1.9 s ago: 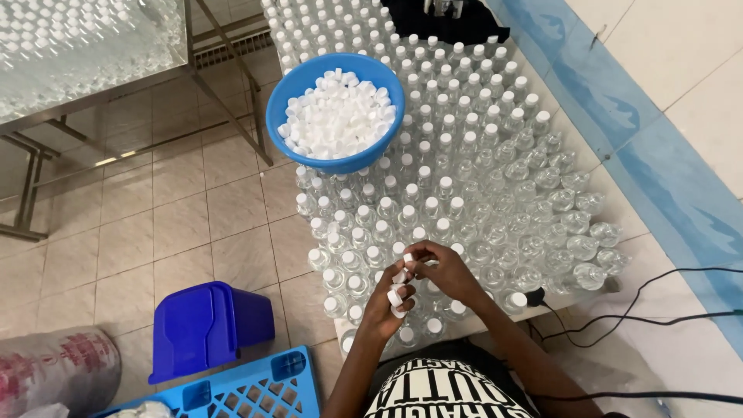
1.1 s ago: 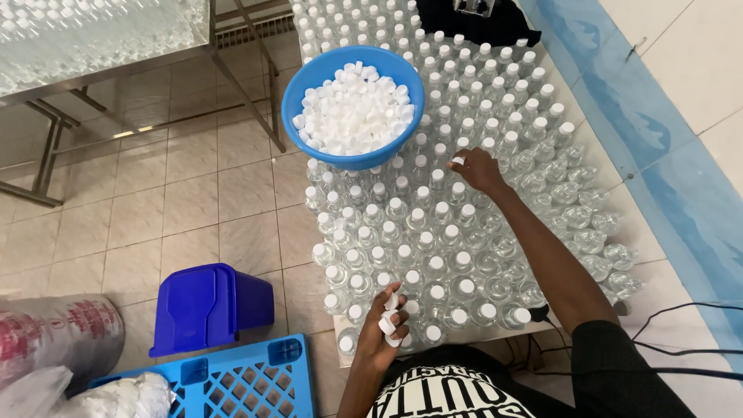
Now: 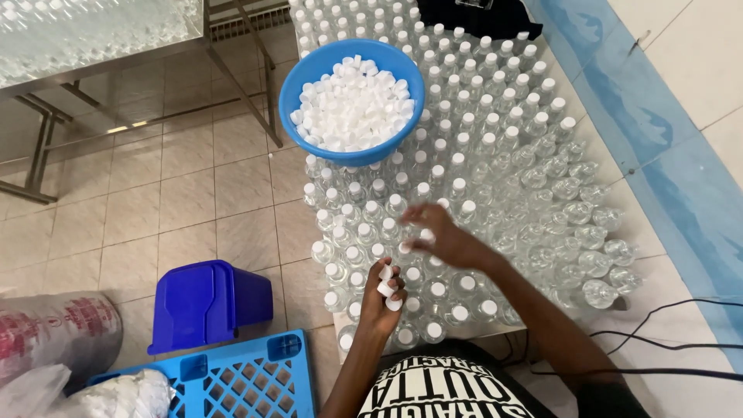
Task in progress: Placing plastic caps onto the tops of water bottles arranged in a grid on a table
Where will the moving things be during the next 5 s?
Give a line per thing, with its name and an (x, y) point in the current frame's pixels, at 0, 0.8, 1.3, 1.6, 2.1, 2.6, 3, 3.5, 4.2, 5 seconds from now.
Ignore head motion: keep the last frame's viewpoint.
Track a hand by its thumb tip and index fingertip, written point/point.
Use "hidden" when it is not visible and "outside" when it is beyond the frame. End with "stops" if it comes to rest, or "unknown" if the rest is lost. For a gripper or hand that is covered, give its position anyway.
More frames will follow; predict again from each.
handful of white bottle caps: (389, 289) (397, 303) (380, 320) (382, 319) (377, 315) (376, 314) (378, 315) (378, 315) (392, 307) (430, 326)
white bottle cap: hidden (468, 191) (477, 163) (462, 170) (475, 156) (486, 151) (484, 165) stops
left hand: (385, 261)/(391, 261) (391, 276)/(396, 273) (369, 294)/(372, 294) (373, 293)/(375, 293) (369, 288)/(371, 288) (368, 286)/(371, 286) (370, 287)/(373, 287) (370, 288)/(374, 287) (386, 279)/(394, 276) (439, 296)/(451, 308)
right hand: (407, 244)/(404, 221) (473, 198)/(467, 184) (471, 166)/(469, 162) (446, 168)/(471, 181) (474, 157)/(475, 156) (481, 156)/(483, 150) (478, 170)/(482, 162) (475, 162)/(483, 159) (477, 165)/(477, 166) (446, 312)/(437, 298)

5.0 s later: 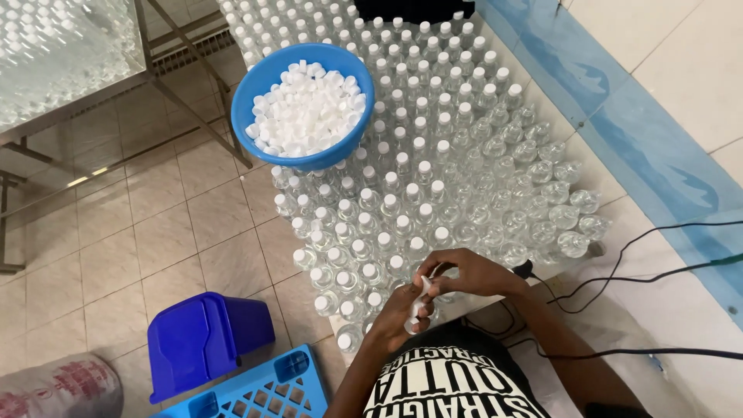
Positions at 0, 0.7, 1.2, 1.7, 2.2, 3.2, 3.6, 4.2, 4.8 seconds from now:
handful of white bottle caps: (417, 307) (381, 311) (370, 310) (380, 296) (387, 297) (396, 311) (373, 312) (382, 304) (385, 300)
white bottle cap: (426, 283) (450, 168) stops
left hand: (419, 275)/(434, 285) (369, 278)/(385, 278) (358, 279)/(371, 281) (370, 267)/(383, 270) (378, 267)/(396, 264) (385, 272)/(406, 276) (361, 283)/(367, 288) (371, 274)/(378, 279) (378, 270)/(383, 275)
right hand: (429, 289)/(418, 278) (442, 176)/(445, 160) (441, 161)/(443, 164) (440, 164)/(441, 168) (440, 164)/(441, 167) (450, 216)/(448, 198) (446, 212)/(445, 200) (443, 200)/(443, 203) (446, 202)/(445, 203)

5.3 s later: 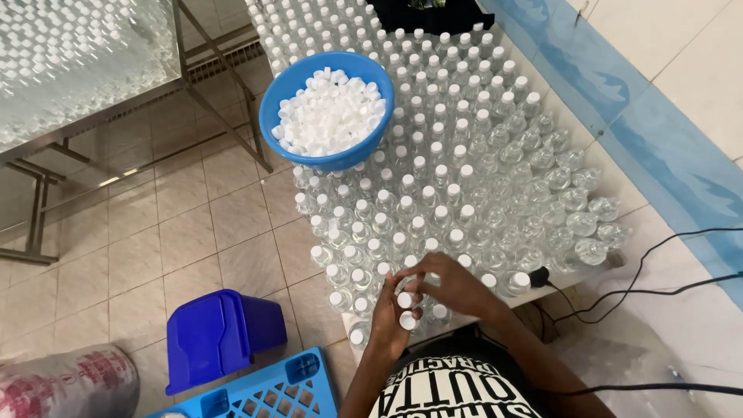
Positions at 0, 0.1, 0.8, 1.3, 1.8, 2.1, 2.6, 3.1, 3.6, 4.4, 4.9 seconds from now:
white bottle cap: hidden (408, 299) (483, 197) (482, 189) stops
white bottle cap: hidden hidden hidden hidden hidden hidden (417, 270) (470, 242) (497, 211) stops
white bottle cap: hidden hidden hidden hidden hidden hidden hidden (422, 316) (402, 282) (405, 273) (420, 269)
left hand: (388, 275)/(405, 271) (384, 272)/(407, 269) (412, 296)/(407, 278) (396, 283)/(397, 272) (394, 276)/(396, 271) (389, 266)/(406, 264) (408, 271)/(417, 255) (420, 267)/(435, 260) (399, 274)/(400, 263) (394, 264)/(405, 265) (407, 264)/(417, 264)
right hand: (409, 286)/(407, 276) (405, 306)/(400, 292) (477, 203)/(480, 189) (473, 191)/(477, 188) (472, 190)/(472, 192) (472, 191)/(473, 192) (463, 211)/(462, 207) (468, 250)/(463, 229) (489, 218)/(493, 206) (491, 211)/(486, 213) (426, 280)/(417, 252)

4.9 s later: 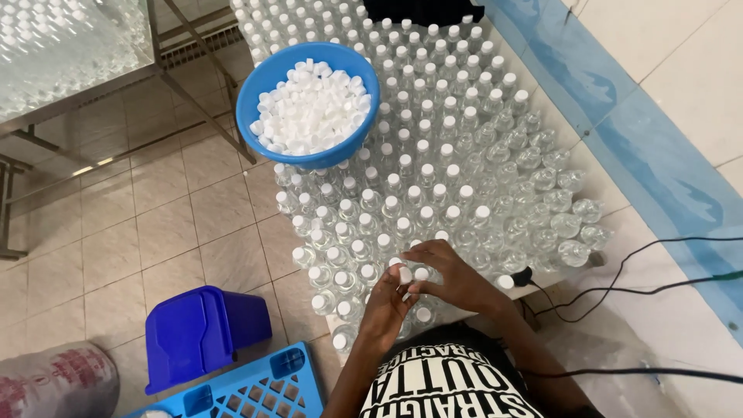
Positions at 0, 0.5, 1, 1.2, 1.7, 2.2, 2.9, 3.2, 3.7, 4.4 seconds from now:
white bottle cap: (405, 274) (469, 233) stops
left hand: (392, 269)/(402, 268) (392, 274)/(398, 265) (381, 274)/(389, 267) (382, 272)/(389, 268) (334, 182)/(326, 173) (328, 146)/(306, 114) (300, 107)/(292, 100) (275, 100)/(277, 104) (286, 96)/(286, 103) (284, 98)/(283, 102)
right hand: (412, 287)/(403, 256) (461, 241)/(463, 222) (468, 227)/(468, 226) (466, 227)/(465, 230) (466, 230)/(464, 229) (507, 258)/(524, 236) (513, 273)/(526, 252) (504, 273)/(514, 252) (494, 275)/(502, 254) (482, 267)/(487, 246)

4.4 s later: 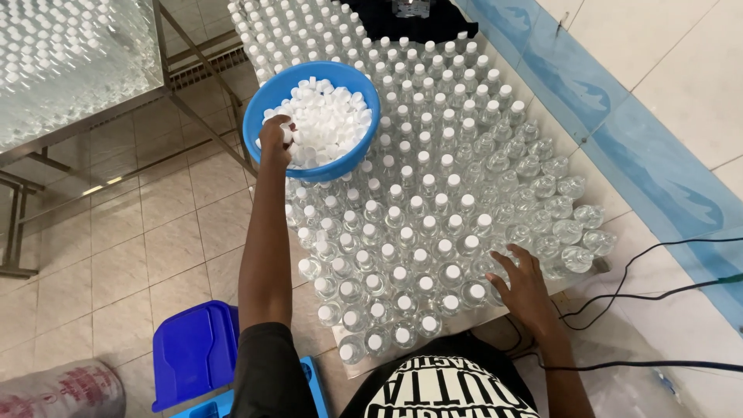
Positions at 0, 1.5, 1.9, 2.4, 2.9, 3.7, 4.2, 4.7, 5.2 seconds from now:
handful of white bottle caps: (287, 135) (389, 291) (391, 291) (401, 291) (430, 308) (427, 310) (421, 305) stops
white bottle cap: hidden hidden hidden hidden (436, 280) (470, 253) (518, 246) (505, 239) (504, 240)
left hand: (289, 116)/(288, 119) (392, 271)/(398, 270) (393, 269)/(400, 270) (405, 268)/(411, 268) (438, 284)/(445, 279) (431, 275)/(445, 284) (422, 271)/(437, 279) stops
right hand: (488, 274)/(492, 253) (485, 272)/(489, 256) (486, 262)/(485, 260) (484, 261)/(483, 259) (447, 279)/(444, 256) (467, 267)/(471, 246) (509, 250)/(518, 235) (496, 241)/(503, 236) (501, 241)/(499, 238)

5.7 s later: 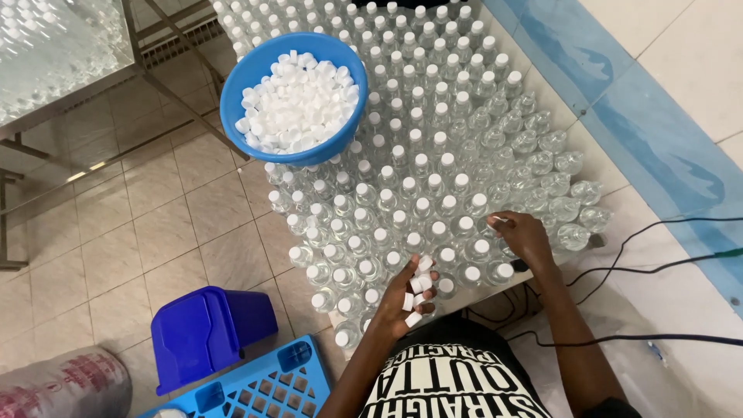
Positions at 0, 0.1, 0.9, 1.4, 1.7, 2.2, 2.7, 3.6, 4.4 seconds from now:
handful of white bottle caps: (418, 289) (421, 293) (421, 300) (421, 298) (424, 296) (426, 296) (425, 294) (427, 291) (403, 296)
white bottle cap: hidden hidden (430, 268) (482, 253) (522, 263) (521, 238) (517, 243) (515, 243) hidden
left hand: (418, 257)/(435, 265) (420, 257)/(437, 267) (419, 257)/(439, 270) (420, 257)/(435, 273) (424, 256)/(439, 272) (428, 258)/(442, 273) (426, 256)/(440, 270) (435, 260)/(446, 264) (412, 268)/(423, 263)
right hand: (493, 224)/(492, 220) (492, 221)/(496, 219) (422, 274)/(422, 259) (491, 243)/(480, 243) (530, 251)/(520, 256) (530, 228)/(520, 234) (518, 235)/(514, 237) (516, 236)/(512, 237) (428, 239)/(438, 212)

